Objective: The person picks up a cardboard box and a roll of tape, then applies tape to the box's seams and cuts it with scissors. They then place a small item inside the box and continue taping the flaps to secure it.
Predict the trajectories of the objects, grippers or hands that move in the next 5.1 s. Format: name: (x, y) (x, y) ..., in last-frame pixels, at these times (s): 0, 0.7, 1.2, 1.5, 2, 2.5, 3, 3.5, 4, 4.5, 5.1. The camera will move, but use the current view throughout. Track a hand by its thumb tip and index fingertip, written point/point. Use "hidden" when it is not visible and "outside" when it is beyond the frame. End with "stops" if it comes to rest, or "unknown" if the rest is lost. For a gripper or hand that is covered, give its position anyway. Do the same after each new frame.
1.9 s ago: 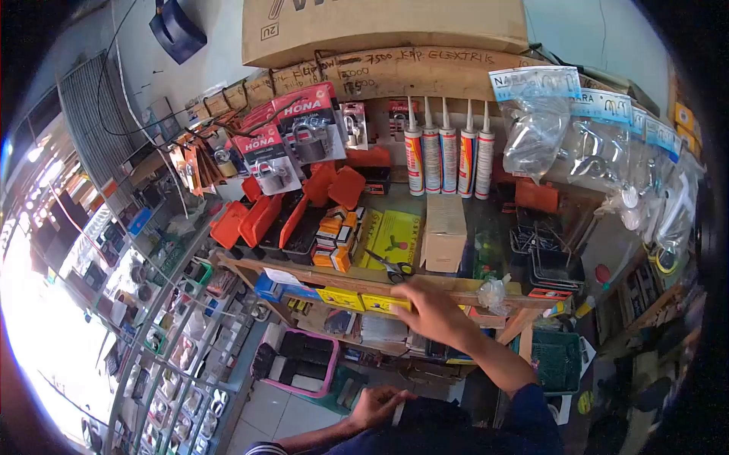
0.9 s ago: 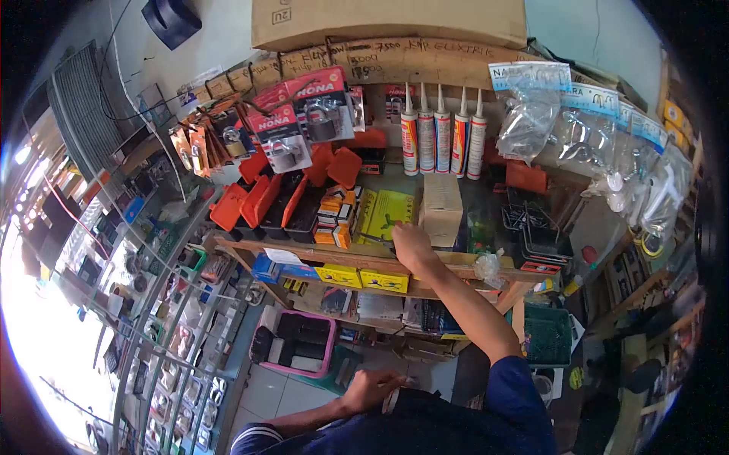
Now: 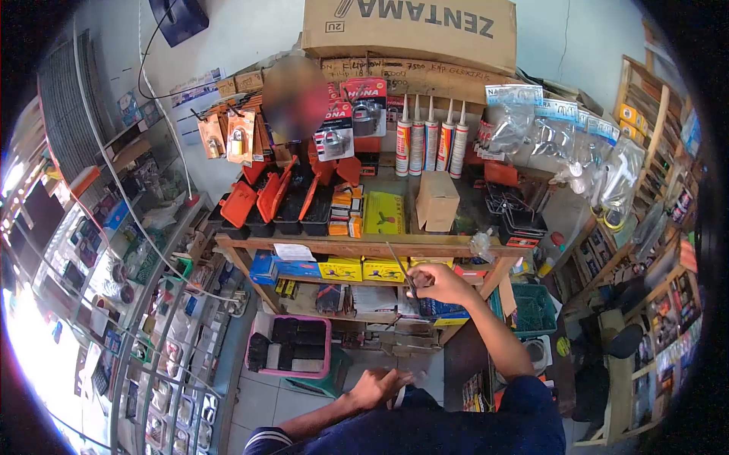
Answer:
black-handled scissors: (409, 281) (448, 349) (435, 374) (432, 373) (423, 374) (417, 373) (425, 279) (382, 215) (379, 216) (387, 218) (397, 220)
roll of clear tape: (398, 396) (407, 387) (402, 387) (403, 384) (401, 384) (396, 384) (389, 381) (334, 362) (308, 288) (353, 250) (385, 223)
left hand: (404, 383)/(405, 374) (382, 336)/(416, 368) (366, 325)/(409, 366) (367, 322)/(410, 368) (364, 319)/(407, 367) (356, 320)/(401, 367) (392, 391)/(389, 349) (342, 369)/(309, 333) (318, 306)/(273, 243) (394, 235)/(395, 191) (417, 239)/(456, 250)
right hand: (413, 294)/(408, 276) (452, 368)/(444, 341) (451, 392)/(437, 371) (447, 390)/(435, 370) (439, 390)/(426, 369) (434, 387)/(423, 369) (424, 290)/(435, 272) (393, 231)/(399, 226) (379, 231)/(385, 223) (445, 279)/(446, 270) (465, 258)/(466, 244)

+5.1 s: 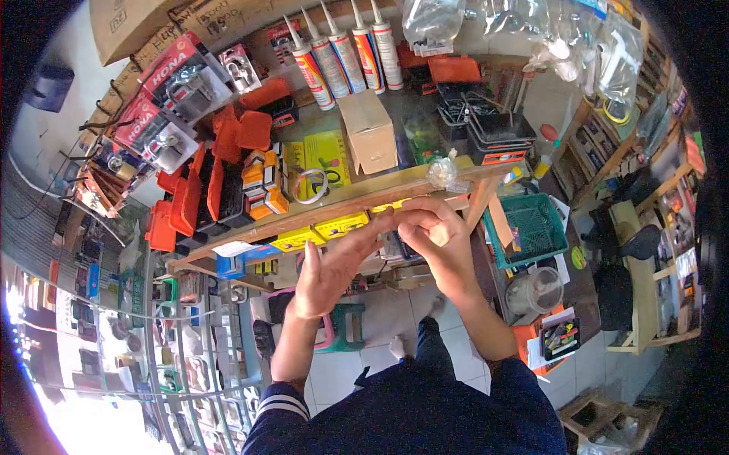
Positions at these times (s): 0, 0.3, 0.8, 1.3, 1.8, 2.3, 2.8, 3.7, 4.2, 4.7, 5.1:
small cardboard box: (368, 132) (368, 132) (368, 132) (368, 132) (366, 124) (367, 124) (367, 125) (381, 126) stops
left hand: (302, 240)/(387, 220) (322, 242)/(388, 212) (374, 223)/(371, 182) (353, 151)/(349, 111) (362, 146)/(364, 118) (365, 144)/(367, 124) (365, 144)/(368, 127) (376, 139)/(374, 136) (383, 141)/(384, 135) (381, 146)/(384, 134) (375, 147)/(382, 127)
right hand: (402, 230)/(405, 202) (397, 230)/(402, 203) (380, 196)/(399, 189) (381, 140)/(392, 132) (397, 139)/(394, 127) (394, 140)/(391, 128) (379, 138)/(386, 135) (383, 139)/(393, 145) (396, 149)/(404, 149) (394, 140)/(405, 142) (392, 138)/(403, 143)

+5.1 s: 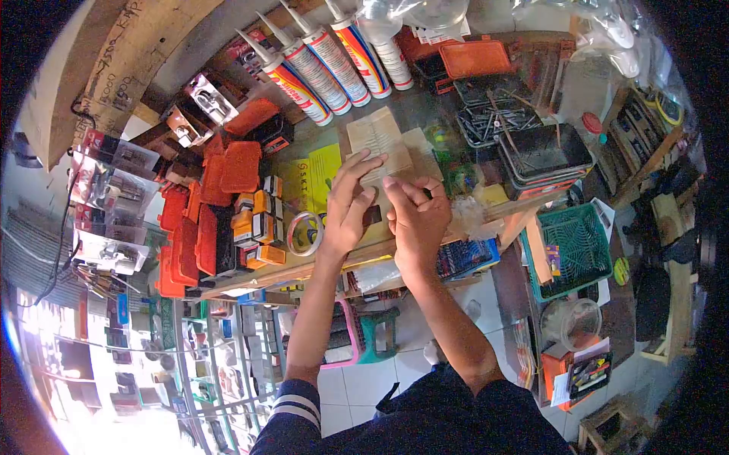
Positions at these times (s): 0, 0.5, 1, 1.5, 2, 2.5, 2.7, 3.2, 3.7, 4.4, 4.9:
small cardboard box: (385, 152) (384, 152) (386, 151) (391, 162) (390, 165) (385, 183) (390, 264) (393, 452) (395, 450) (297, 234) (342, 204)
left hand: (370, 192)/(378, 163) (372, 197)/(381, 169) (384, 176)/(383, 174) (390, 178)/(383, 170) (390, 176)/(379, 170) (315, 200)/(319, 199) (307, 269)/(312, 266) outside outside/(316, 452) (330, 321)/(317, 293) (310, 208)/(316, 183)
right hand: (390, 181)/(409, 182) (388, 177)/(412, 181) (390, 182)/(411, 184) (354, 320)/(366, 305) (407, 349)/(415, 337) (456, 305)/(459, 287) (387, 394)/(407, 315) (348, 420)/(337, 391) (363, 419)/(358, 397) (373, 274)/(357, 261) (395, 176)/(391, 176)

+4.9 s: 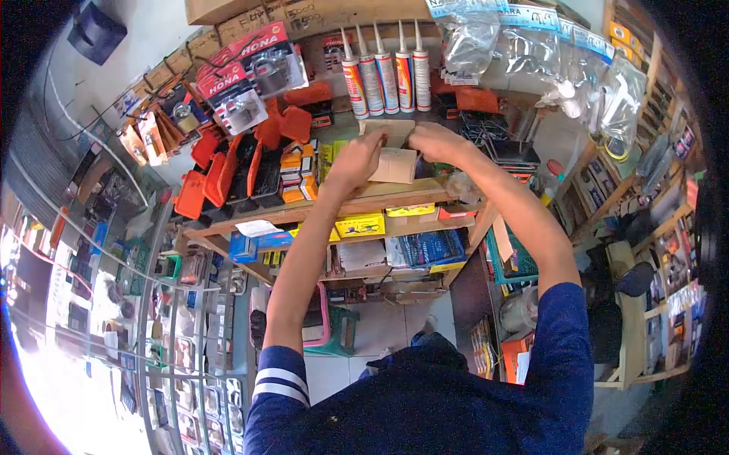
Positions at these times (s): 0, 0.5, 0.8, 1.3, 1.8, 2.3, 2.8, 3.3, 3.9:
small cardboard box: (390, 154) (402, 147) (403, 145) (409, 144) (413, 142) (409, 141) (407, 129) (396, 134) (395, 132)
small purple and orange packet: (513, 258) (513, 258) (513, 258) (513, 258) (508, 256) (534, 242) (557, 151) (381, 143) (389, 139)
left hand: (380, 143)/(386, 131) (403, 163)/(400, 137) (405, 161)/(401, 138) (410, 157)/(401, 138) (414, 156)/(404, 137) (409, 156)/(399, 136) (417, 157)/(386, 117) (413, 161)/(369, 125) (398, 162)/(355, 133)
right hand: (420, 151)/(417, 150) (443, 149)/(424, 139) (469, 185)/(459, 164) (527, 254)/(528, 250) (504, 264)/(518, 253) (530, 241)/(533, 237) (554, 156)/(552, 151) (401, 141)/(393, 140) (421, 146)/(437, 106)

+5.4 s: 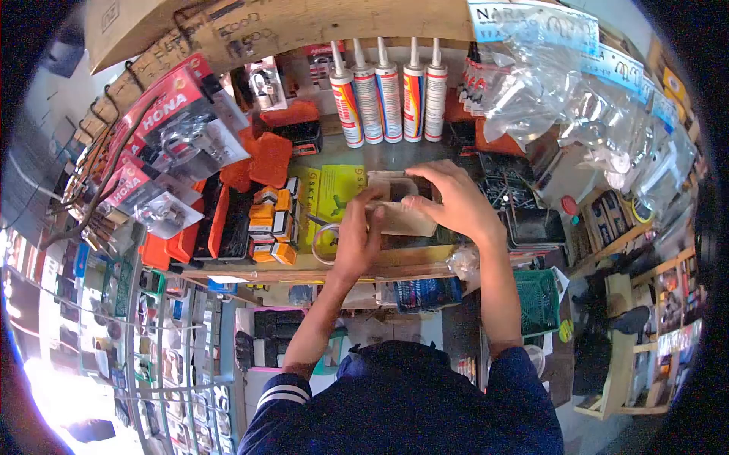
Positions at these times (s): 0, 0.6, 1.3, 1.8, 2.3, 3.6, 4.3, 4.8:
left hand: (381, 212)/(374, 193) (391, 217)/(375, 197) (391, 221)/(377, 194) (391, 222)/(377, 194) (379, 203)/(373, 190) (382, 169)/(381, 170) (382, 166)/(380, 165) (382, 164)/(377, 162)
right hand: (411, 199)/(416, 173) (415, 191)/(418, 184) (382, 170)/(388, 166) (383, 170)/(389, 162) (379, 158)/(383, 157) (381, 150)/(379, 147) (476, 231)/(479, 230) (465, 278)/(469, 264)

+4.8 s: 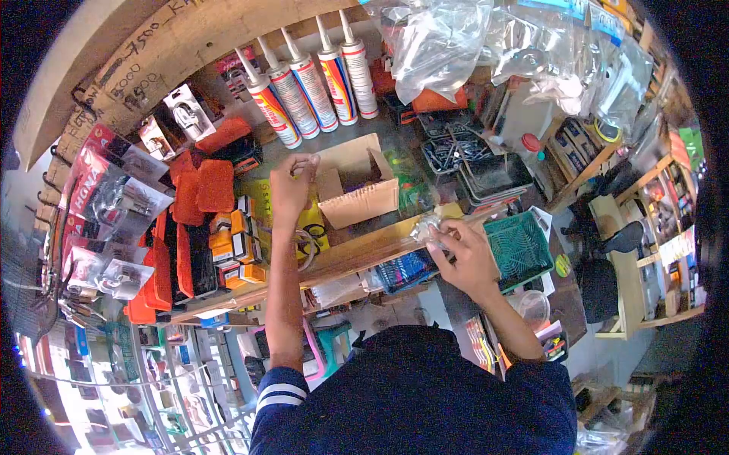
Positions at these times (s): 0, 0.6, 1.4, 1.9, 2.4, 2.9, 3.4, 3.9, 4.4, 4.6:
roll of clear tape: (305, 249) (305, 249) (305, 249) (276, 252) (252, 280) (214, 314) (227, 311) (257, 330) (259, 328) (263, 328)
left hand: (317, 158)/(313, 157) (325, 163)/(321, 149) (338, 203)/(341, 186) (305, 265)/(296, 254) (292, 296)/(292, 298) (300, 339)/(215, 288) (292, 331)/(223, 290) (296, 329)/(238, 311) (296, 323)/(252, 308) (296, 325)/(252, 311)
right hand: (435, 247)/(435, 232) (386, 203)/(389, 162) (380, 189)/(375, 165) (372, 208)/(373, 177) (302, 295)/(293, 278) (291, 345)/(281, 330) (282, 342)/(261, 320) (296, 354)/(288, 347) (297, 348)/(294, 341) (295, 348)/(294, 342)

